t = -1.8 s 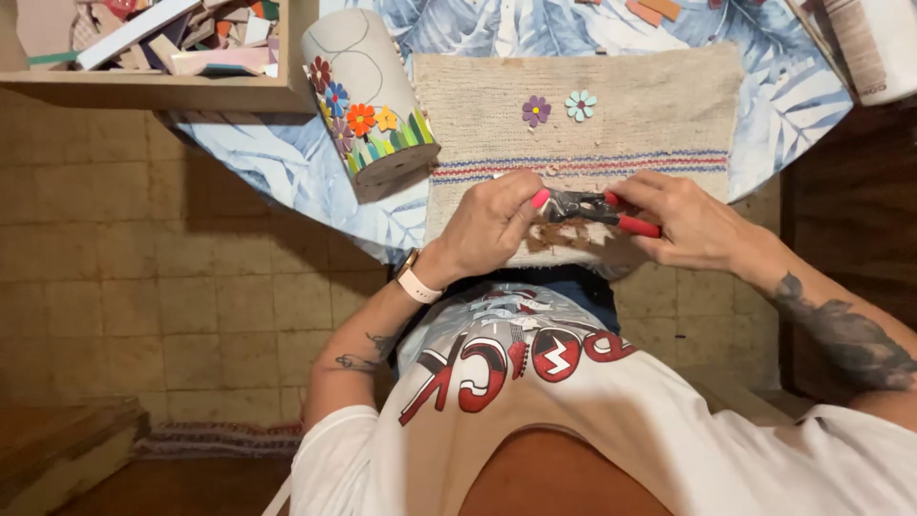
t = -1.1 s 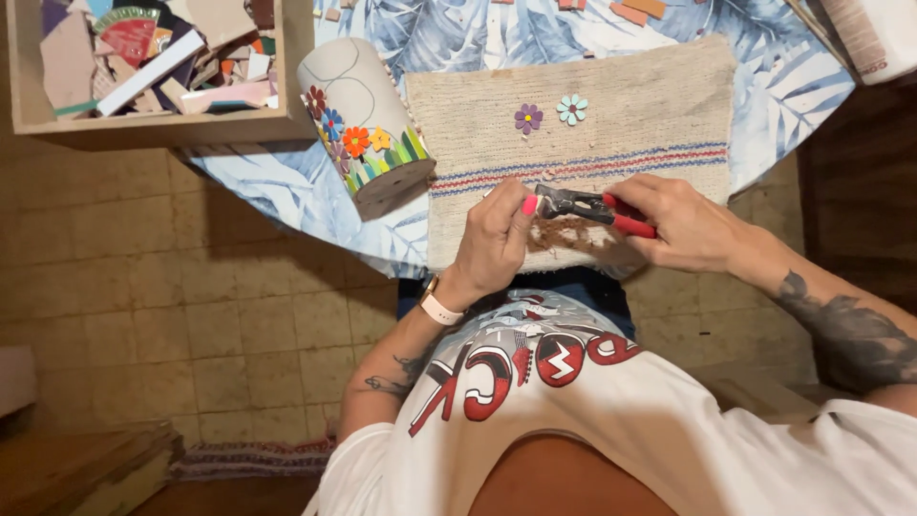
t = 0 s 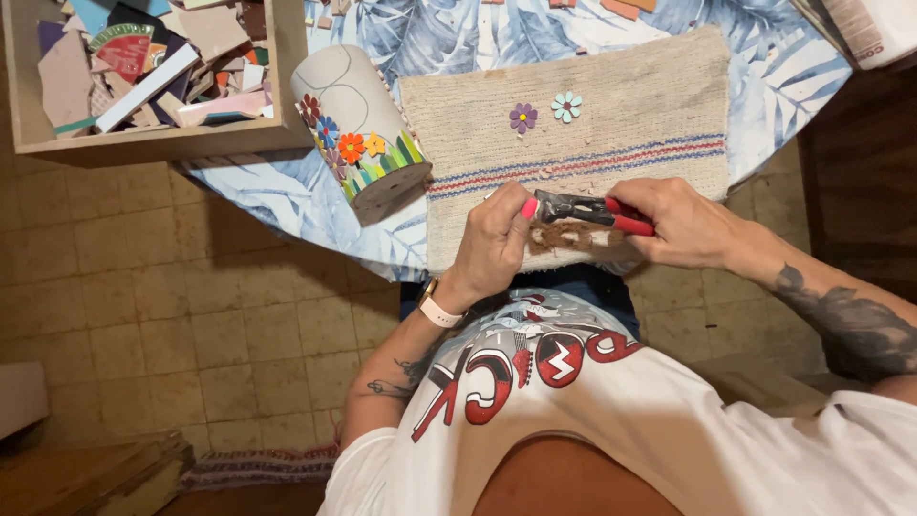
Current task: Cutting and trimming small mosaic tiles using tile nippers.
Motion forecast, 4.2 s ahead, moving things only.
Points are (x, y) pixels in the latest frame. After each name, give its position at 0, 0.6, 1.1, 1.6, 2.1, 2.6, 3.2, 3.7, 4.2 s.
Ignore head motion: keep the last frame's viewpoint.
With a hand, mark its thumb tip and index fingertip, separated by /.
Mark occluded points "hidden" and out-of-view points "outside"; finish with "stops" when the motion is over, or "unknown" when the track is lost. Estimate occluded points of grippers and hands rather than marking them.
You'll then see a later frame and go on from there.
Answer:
red-handled tile nippers: (585, 209) (584, 209) (587, 208) (688, 117) (647, 87) (637, 85) (634, 88) (631, 89) (692, 87)
small cream tile piece: (539, 205) (539, 204) (540, 200) hidden hidden hidden (490, 46) stops
left hand: (529, 204)/(532, 222) (529, 202)/(532, 221) (529, 201)/(532, 219) (515, 220)/(507, 242) (499, 42)/(472, 43) (495, 8)/(455, 21) outside (319, 1)/(315, 15) (374, 57)/(383, 50)
right hand: (631, 238)/(614, 215) (628, 239)/(599, 199) (632, 239)/(613, 212) (662, 153)/(674, 108) (654, 126)/(684, 86) (648, 120)/(675, 72) (638, 123)/(672, 80) (638, 123)/(668, 77) (668, 129)/(705, 88)

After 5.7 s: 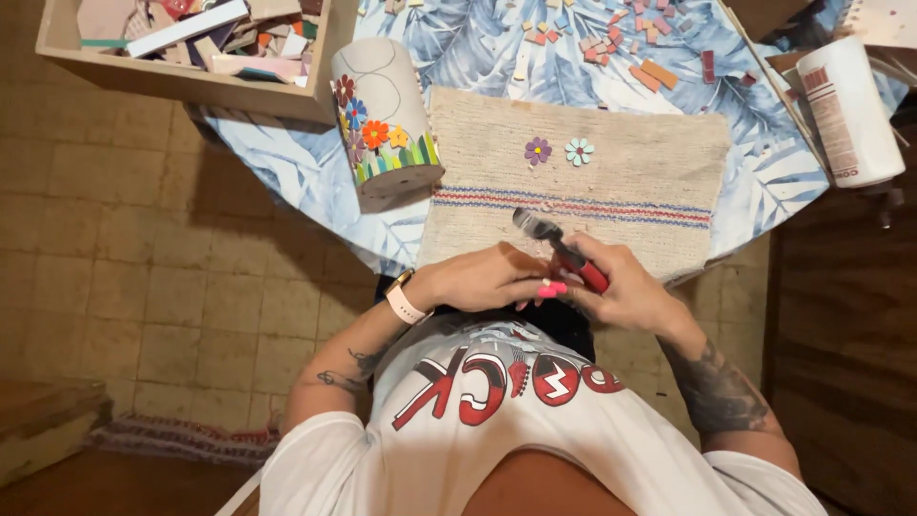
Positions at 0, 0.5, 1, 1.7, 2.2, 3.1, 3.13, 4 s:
red-handled tile nippers: (559, 247) (584, 246) (582, 242) (590, 244) (583, 242) (585, 248) stops
small cream tile piece: hidden (540, 221) (544, 217) (553, 221) (546, 221) (543, 229) (543, 228) (541, 241)
left hand: (554, 287)/(542, 301) (530, 217)/(538, 229) (539, 216)/(537, 227) (544, 218)/(539, 235) (540, 217)/(536, 231) (534, 220)/(535, 238) (535, 222)/(535, 238) (535, 232)/(539, 242)
right hand: (557, 288)/(556, 251) (619, 282)/(602, 241) (609, 282)/(599, 235) (620, 278)/(607, 240) (614, 284)/(601, 236) (621, 279)/(605, 258) (620, 279)/(606, 259) (611, 284)/(596, 248)

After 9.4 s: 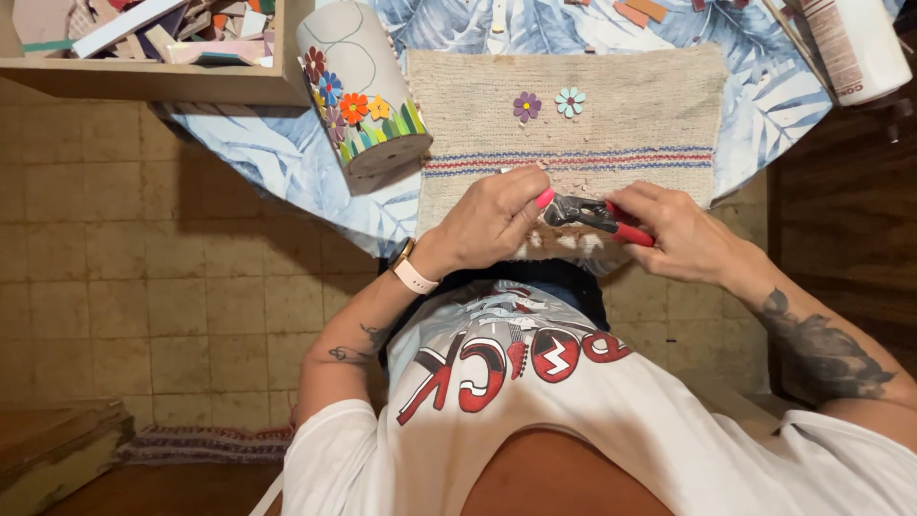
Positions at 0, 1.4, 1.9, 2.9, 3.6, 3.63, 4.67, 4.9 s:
red-handled tile nippers: (592, 215) (598, 215) (594, 214) (586, 212) (591, 216) (591, 217) (678, 142) (728, 93)
left hand: (542, 197)/(548, 205) (552, 200)/(547, 213) (552, 203)/(547, 214) (547, 200)/(543, 213) (548, 199)/(543, 215) (549, 198)/(544, 215) (523, 151)/(518, 159) (499, 82)/(481, 100)
right hand: (628, 244)/(602, 202) (634, 236)/(620, 218) (632, 246)/(606, 202) (620, 246)/(604, 207) (623, 251)/(606, 211) (622, 252)/(606, 211) (642, 190)/(638, 166) (670, 136)/(659, 116)

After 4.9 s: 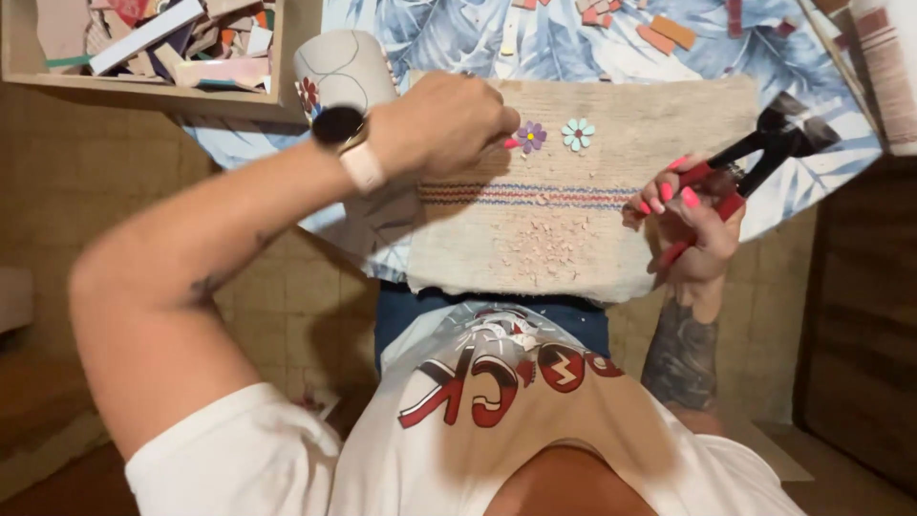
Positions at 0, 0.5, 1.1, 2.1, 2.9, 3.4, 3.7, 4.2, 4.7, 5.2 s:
red-handled tile nippers: (757, 155) (773, 121) (775, 106) (768, 101) (763, 106) (772, 117) (773, 114) (767, 125) (731, 166) (698, 162)
small cream tile piece: hidden hidden hidden hidden hidden hidden hidden hidden (451, 109) (463, 179)
left hand: (502, 123)/(483, 138) (519, 19)/(511, 18) (518, 7)/(498, 16) outside outside outside outside outside (440, 132)/(447, 73) (474, 202)/(471, 165)
right hand: (685, 195)/(677, 168) (701, 167)/(694, 143) (702, 155)/(697, 132) (703, 157)/(694, 128) (704, 165)/(694, 133) (702, 171)/(695, 141) (699, 176)/(693, 143) (699, 179)/(697, 148) (689, 201)/(679, 182) (657, 196)/(660, 181)

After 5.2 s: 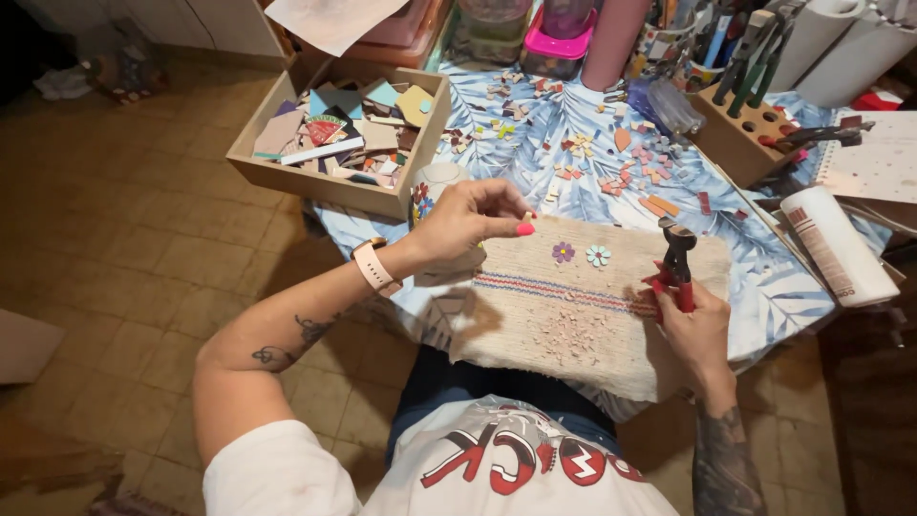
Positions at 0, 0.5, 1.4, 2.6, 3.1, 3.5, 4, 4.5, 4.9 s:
red-handled tile nippers: (676, 262) (680, 268) (608, 308) (619, 331) (618, 331) (616, 334) (614, 332) (615, 331) (621, 335)
small cream tile piece: (529, 218) (542, 281) (565, 286) (580, 308) (577, 301) (578, 305) (576, 306) (579, 305) (584, 308)
left hand: (533, 231)/(534, 211) (542, 285)/(546, 278) (557, 286)/(556, 286) (574, 303)/(575, 314) (570, 298)/(573, 303) (572, 303)/(574, 303) (570, 300)/(574, 307) (575, 300)/(574, 310) (581, 304)/(578, 316)
right hand: (650, 285)/(652, 275) (662, 290)/(664, 292) (637, 328)/(633, 308) (660, 365)/(647, 338) (659, 364)/(642, 329) (648, 368)/(631, 329) (649, 365)/(631, 330) (650, 367)/(636, 328) (663, 372)/(653, 351)

